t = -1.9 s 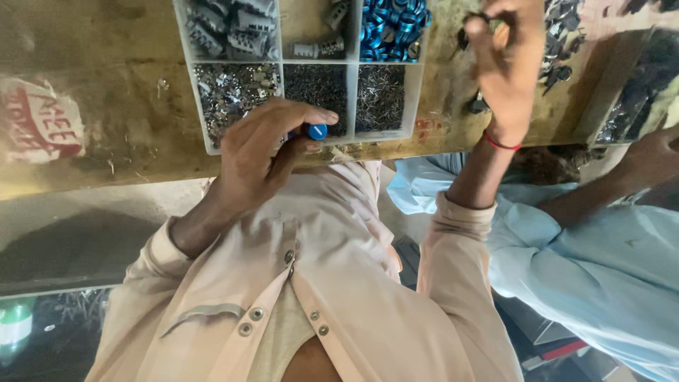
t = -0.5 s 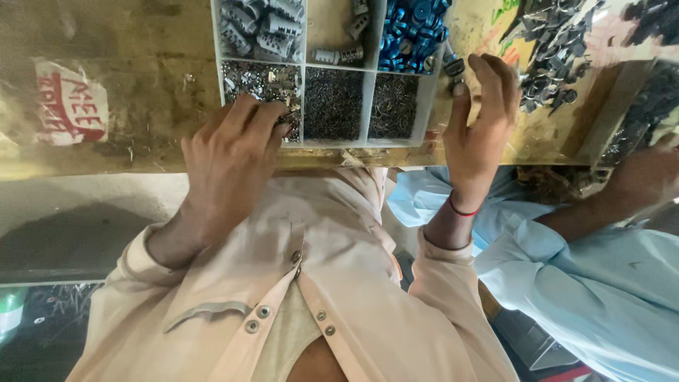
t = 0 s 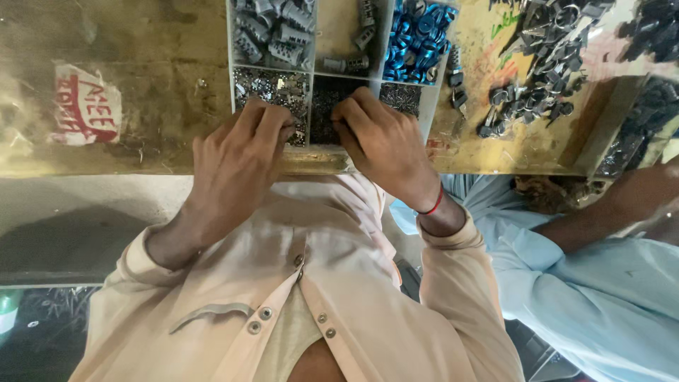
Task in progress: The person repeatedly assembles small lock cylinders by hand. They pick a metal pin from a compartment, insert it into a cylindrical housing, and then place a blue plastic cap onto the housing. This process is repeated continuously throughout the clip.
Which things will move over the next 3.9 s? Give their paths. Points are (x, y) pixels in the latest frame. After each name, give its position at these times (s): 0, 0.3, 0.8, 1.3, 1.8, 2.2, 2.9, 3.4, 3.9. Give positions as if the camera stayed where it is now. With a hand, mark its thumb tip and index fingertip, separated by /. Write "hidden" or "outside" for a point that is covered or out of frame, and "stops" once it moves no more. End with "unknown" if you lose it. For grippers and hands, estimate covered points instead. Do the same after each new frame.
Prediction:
tiny metal plate: hidden hidden (334, 138) (351, 147) (354, 151) (356, 146) (352, 152) (352, 156) (364, 149)
tiny dark spring: hidden hidden (359, 135) (357, 148) (357, 151) (358, 146) (355, 151) (354, 155) hidden
left hand: (286, 130)/(279, 126) (286, 132)/(285, 123) (319, 138)/(332, 125) (339, 147)/(352, 132) (341, 152)/(347, 139) (345, 149)/(350, 133) (344, 157)/(343, 143) (345, 158)/(348, 149) (357, 153)/(358, 141)
right hand: (344, 126)/(346, 117) (363, 117)/(360, 110) (366, 136)/(365, 126) (359, 152)/(361, 140) (364, 155)/(365, 144) (366, 148)/(367, 142) (355, 158)/(371, 136) (355, 161)/(374, 130) (409, 124)/(410, 120)

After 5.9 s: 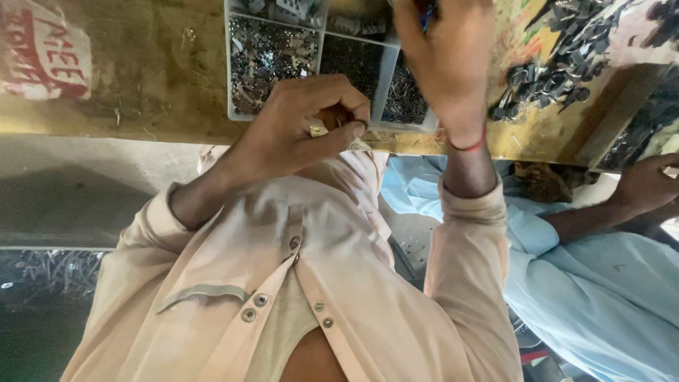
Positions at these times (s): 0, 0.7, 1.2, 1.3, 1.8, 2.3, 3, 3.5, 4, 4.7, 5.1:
grey lock cylinder with blue cap: (479, 31) (479, 31) (479, 31) (479, 31) (479, 31) (479, 31) (479, 31) (479, 31) (479, 31) (498, 75) (363, 81)
bunch of black-headed keys: (477, 65) (477, 65) (477, 65) (477, 65) (477, 65) (477, 65) (477, 65) (477, 65) (477, 65) (487, 97) (383, 119)
grey cylindrical lock housing: hidden (368, 122) (366, 125) (365, 126) (366, 123) (362, 124) (362, 118) (363, 114) (360, 122) (356, 132) (352, 133)
blue cap: hidden hidden hidden hidden hidden hidden hidden (386, 114) (357, 139) (366, 137) (359, 135)
left hand: (364, 129)/(361, 122) (351, 129)/(345, 125) (349, 131)/(340, 129) (350, 130)/(333, 129) (351, 123)/(342, 123) (365, 135)/(362, 110) (338, 131)/(347, 130) (350, 135)/(347, 129) (361, 150)/(368, 114) (359, 144)/(368, 120) (352, 143)/(351, 125)
right hand: outside (372, 115)/(379, 98) (376, 119)/(362, 101) (377, 123)/(365, 104) (375, 125)/(369, 103) (365, 122)/(377, 100) (433, 8)/(454, 4) (394, 111)/(394, 97) (366, 142)/(364, 106) (476, 100)/(497, 80) (382, 136)/(419, 121)

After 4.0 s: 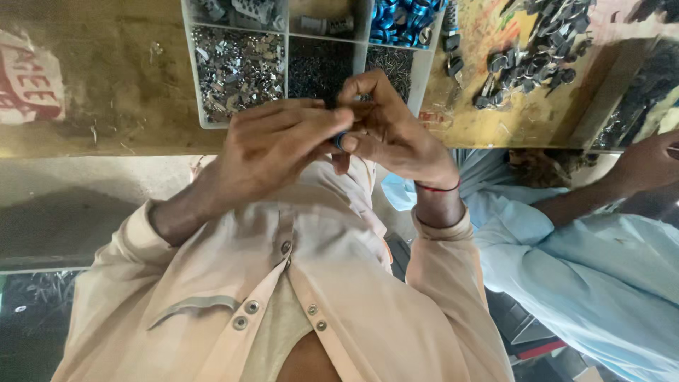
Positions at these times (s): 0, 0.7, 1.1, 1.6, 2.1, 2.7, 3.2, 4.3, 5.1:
grey lock cylinder with blue cap: (451, 19) (475, 63) (338, 80) (326, 86) hidden hidden hidden hidden hidden
bunch of black-headed keys: (453, 55) (467, 86) (363, 117) (348, 120) hidden hidden hidden hidden hidden
blue cap: (341, 139) (350, 136) (343, 135) (356, 146) hidden hidden hidden hidden hidden
left hand: (346, 150)/(347, 113) (344, 144)/(348, 119) (338, 143)/(334, 125) (349, 151)/(337, 132) (267, 101)/(260, 103) (257, 93)/(260, 91) (303, 105)/(307, 91) (334, 107)/(337, 90) (332, 103)/(330, 89)
right hand: (350, 141)/(346, 105) (459, 91)/(478, 69) (368, 134)/(401, 116) (337, 172)/(346, 116) (333, 108)/(336, 86) (340, 83)/(346, 79) (341, 92)/(343, 84) (354, 99)/(356, 92) (364, 93)/(356, 99)

